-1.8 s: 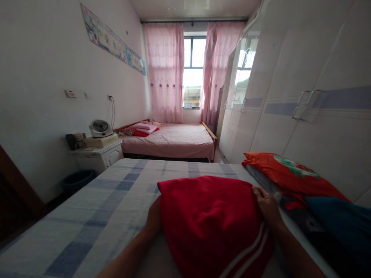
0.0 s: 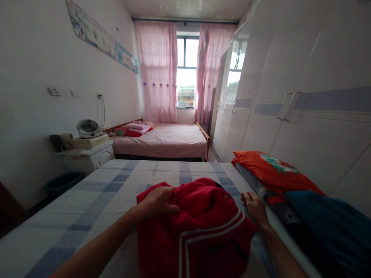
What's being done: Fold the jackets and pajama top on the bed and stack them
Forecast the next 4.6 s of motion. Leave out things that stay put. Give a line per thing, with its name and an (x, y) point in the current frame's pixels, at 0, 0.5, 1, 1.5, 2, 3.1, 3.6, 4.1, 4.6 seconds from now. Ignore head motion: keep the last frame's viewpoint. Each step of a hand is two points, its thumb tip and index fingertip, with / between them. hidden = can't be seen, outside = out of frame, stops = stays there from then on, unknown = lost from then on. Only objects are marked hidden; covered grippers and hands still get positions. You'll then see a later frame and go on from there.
red jacket with white stripes: (196, 224) (90, 156) (65, 205) (68, 203) (75, 199) (56, 206) stops
teal jacket: (333, 225) (333, 225) (333, 225) (333, 225) (333, 225) hidden hidden (176, 195) (182, 200)
left hand: (176, 204)/(174, 199) (63, 97)/(68, 100) (123, 200)/(126, 193) (148, 206)/(155, 204) (82, 166)/(76, 159) (110, 197)/(111, 189) (147, 202)/(155, 197) (160, 202)/(160, 186) (190, 203)/(187, 186)

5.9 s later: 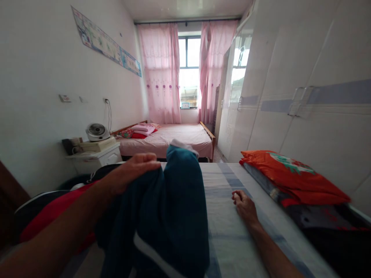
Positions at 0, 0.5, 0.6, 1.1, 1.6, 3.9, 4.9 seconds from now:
teal jacket: (165, 212) (173, 223) (173, 223) (109, 143) (95, 197) (81, 206) (81, 206)
black jacket with gray and red pattern: (333, 232) (333, 232) (333, 232) (333, 232) (333, 232) (214, 217) (204, 204)
left hand: (160, 169)/(147, 173) (164, 233)/(168, 197) (162, 219)/(167, 200) (101, 129)/(98, 118) (110, 203)/(109, 186) (176, 219)/(180, 210) (176, 148)/(173, 156)
right hand: (235, 194)/(232, 195) (233, 196)/(230, 197) (233, 196)/(230, 197) (232, 197)/(229, 197) (232, 198)/(229, 198) (246, 202)/(243, 205) (241, 200)/(239, 204)

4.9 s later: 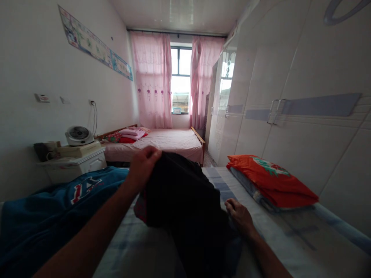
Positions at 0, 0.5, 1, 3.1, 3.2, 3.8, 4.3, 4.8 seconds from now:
black jacket with gray and red pattern: (185, 208) (168, 212) (153, 215) (69, 216) (71, 215) (68, 202) (94, 192) (91, 189)
right hand: (227, 203)/(226, 207) (227, 203)/(225, 207) (227, 203)/(226, 207) (227, 203)/(226, 208) (227, 203)/(226, 207) (227, 203)/(226, 207) (228, 203)/(226, 207) (252, 178)/(252, 176)

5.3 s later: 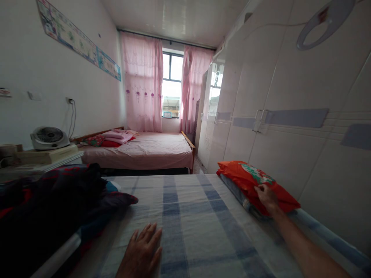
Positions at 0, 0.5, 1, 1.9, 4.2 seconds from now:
orange jacket with green print: (256, 181) (196, 214) (182, 234) (177, 208) (9, 224)
right hand: (255, 185)/(256, 187) (180, 235)/(182, 234) (240, 209)/(238, 209) (239, 213)/(235, 211) (236, 213)/(233, 213)

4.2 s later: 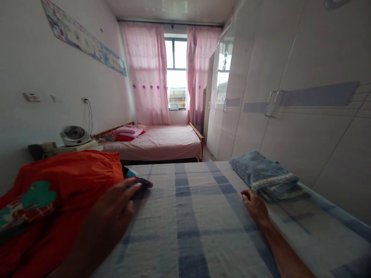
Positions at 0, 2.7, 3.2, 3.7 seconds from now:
blue plaid pajama top: (264, 175) (171, 218) (177, 208) (189, 191)
right hand: (244, 195)/(241, 195) (236, 191)/(234, 192) stops

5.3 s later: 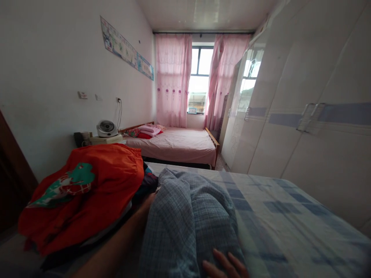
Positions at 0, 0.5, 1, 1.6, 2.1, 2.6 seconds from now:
blue plaid pajama top: hidden (231, 195) (214, 199) (220, 221) (222, 213) (209, 227)

